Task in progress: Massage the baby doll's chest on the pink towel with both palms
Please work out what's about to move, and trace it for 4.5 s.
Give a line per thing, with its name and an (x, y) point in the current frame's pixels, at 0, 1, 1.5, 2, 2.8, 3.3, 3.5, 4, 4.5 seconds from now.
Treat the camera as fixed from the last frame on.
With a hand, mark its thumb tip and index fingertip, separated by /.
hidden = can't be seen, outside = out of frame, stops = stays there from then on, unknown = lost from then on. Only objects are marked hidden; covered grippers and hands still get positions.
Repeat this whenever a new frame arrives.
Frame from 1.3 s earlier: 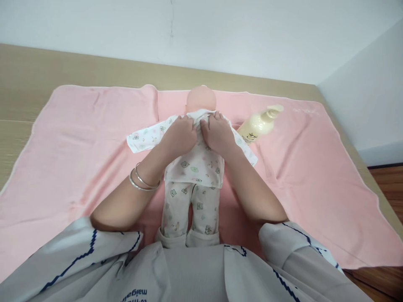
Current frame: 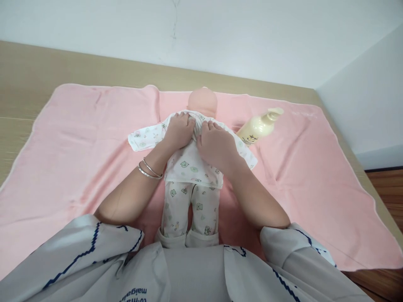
left hand: (190, 117)/(193, 126) (190, 117)/(193, 121) (195, 124)/(196, 132) unknown
right hand: (201, 133)/(205, 121) (202, 123)/(210, 112) (202, 124)/(209, 113) (203, 123)/(203, 122) (202, 125)/(207, 114) (202, 122)/(210, 110) (202, 123)/(207, 114) stops

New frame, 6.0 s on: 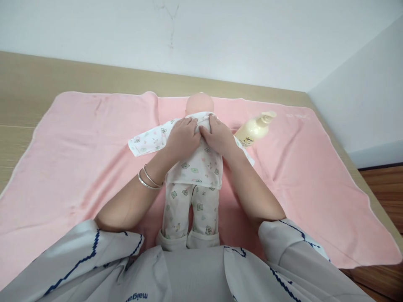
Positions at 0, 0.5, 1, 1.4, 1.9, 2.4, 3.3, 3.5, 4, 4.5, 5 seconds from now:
left hand: (196, 129)/(199, 124) (194, 125)/(194, 124) (197, 126)/(198, 122) (195, 124)/(192, 115) stops
right hand: (202, 125)/(205, 118) (203, 123)/(203, 120) (202, 122)/(205, 121) (202, 123)/(204, 121) (202, 125)/(205, 117) (199, 127)/(202, 117) (199, 128)/(202, 118) (199, 127)/(206, 116) (199, 127)/(198, 122) (199, 128)/(203, 115) (202, 126)/(207, 120)

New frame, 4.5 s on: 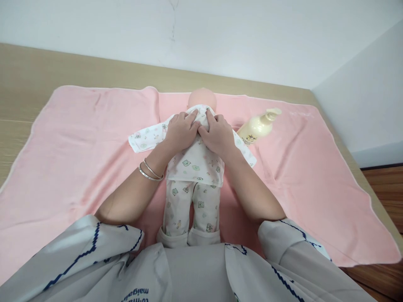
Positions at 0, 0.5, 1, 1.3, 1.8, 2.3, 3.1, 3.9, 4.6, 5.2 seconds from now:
left hand: (195, 120)/(196, 112) (199, 124)/(203, 117) (196, 123)/(196, 117) (195, 122)/(191, 113) (193, 122)/(194, 116) (194, 120)/(196, 120) (191, 119)/(192, 122) (190, 117)/(191, 125) (182, 105)/(183, 117) (182, 107)/(184, 115)
right hand: (200, 124)/(205, 112) (204, 122)/(209, 117) (203, 123)/(209, 116) (201, 124)/(207, 116) (201, 125)/(203, 120) (200, 127)/(200, 119) (199, 129)/(198, 121) (199, 124)/(194, 106) (190, 132)/(188, 116) (191, 132)/(186, 114)

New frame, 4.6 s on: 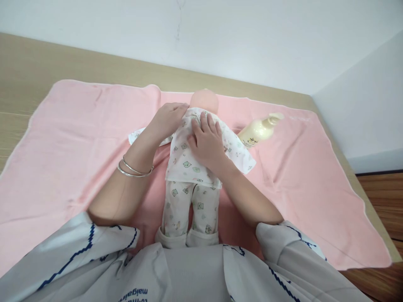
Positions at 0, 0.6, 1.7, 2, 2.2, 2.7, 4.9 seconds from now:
left hand: (185, 106)/(186, 117) (185, 108)/(187, 116) (254, 91)/(262, 105) (259, 83)/(280, 105) (256, 89)/(275, 108) (185, 81)/(216, 91) (275, 148)/(316, 104)
right hand: (192, 133)/(190, 116) (193, 133)/(189, 115) (271, 91)/(276, 70) (267, 91)/(250, 99) (264, 91)/(249, 102) (258, 93)/(248, 102) (304, 111)/(255, 51)

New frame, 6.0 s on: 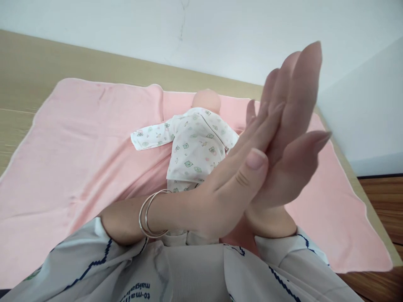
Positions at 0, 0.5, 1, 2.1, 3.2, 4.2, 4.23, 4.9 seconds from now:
left hand: (259, 148)/(287, 102) (192, 86)/(205, 76) (263, 170)/(273, 134) (193, 117)/(198, 117) (189, 120)/(196, 116) (200, 129)/(200, 121) stops
right hand: (263, 127)/(280, 56) (189, 235)/(166, 112) (286, 105)/(250, 65) (202, 127)/(194, 116) (193, 139)/(197, 122) (205, 126)/(210, 114) (205, 125)/(212, 112) (207, 125)/(211, 116)

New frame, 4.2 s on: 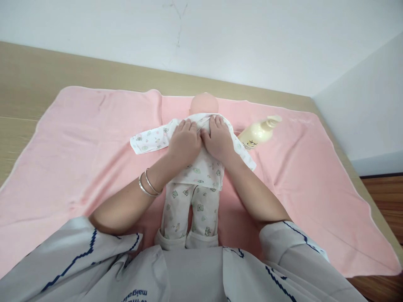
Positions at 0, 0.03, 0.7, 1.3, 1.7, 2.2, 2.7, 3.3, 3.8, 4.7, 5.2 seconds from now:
left hand: (198, 132)/(198, 124) (199, 134)/(200, 125) (199, 135)/(200, 124) (192, 125)/(197, 126) (194, 125)/(196, 118) (195, 127)/(196, 118) (197, 130)/(201, 127) (197, 131)/(200, 134) (196, 125)/(199, 124) (195, 125)/(193, 117) (197, 131)/(200, 128)
right hand: (203, 129)/(208, 117) (203, 128)/(210, 115) (205, 128)/(208, 119) (197, 143)/(200, 128) (205, 127)/(207, 117) (203, 130)/(207, 117) (203, 132)/(206, 120) (204, 129)/(209, 118) (200, 140)/(202, 126) (202, 131)/(206, 117) (204, 129)/(211, 116)

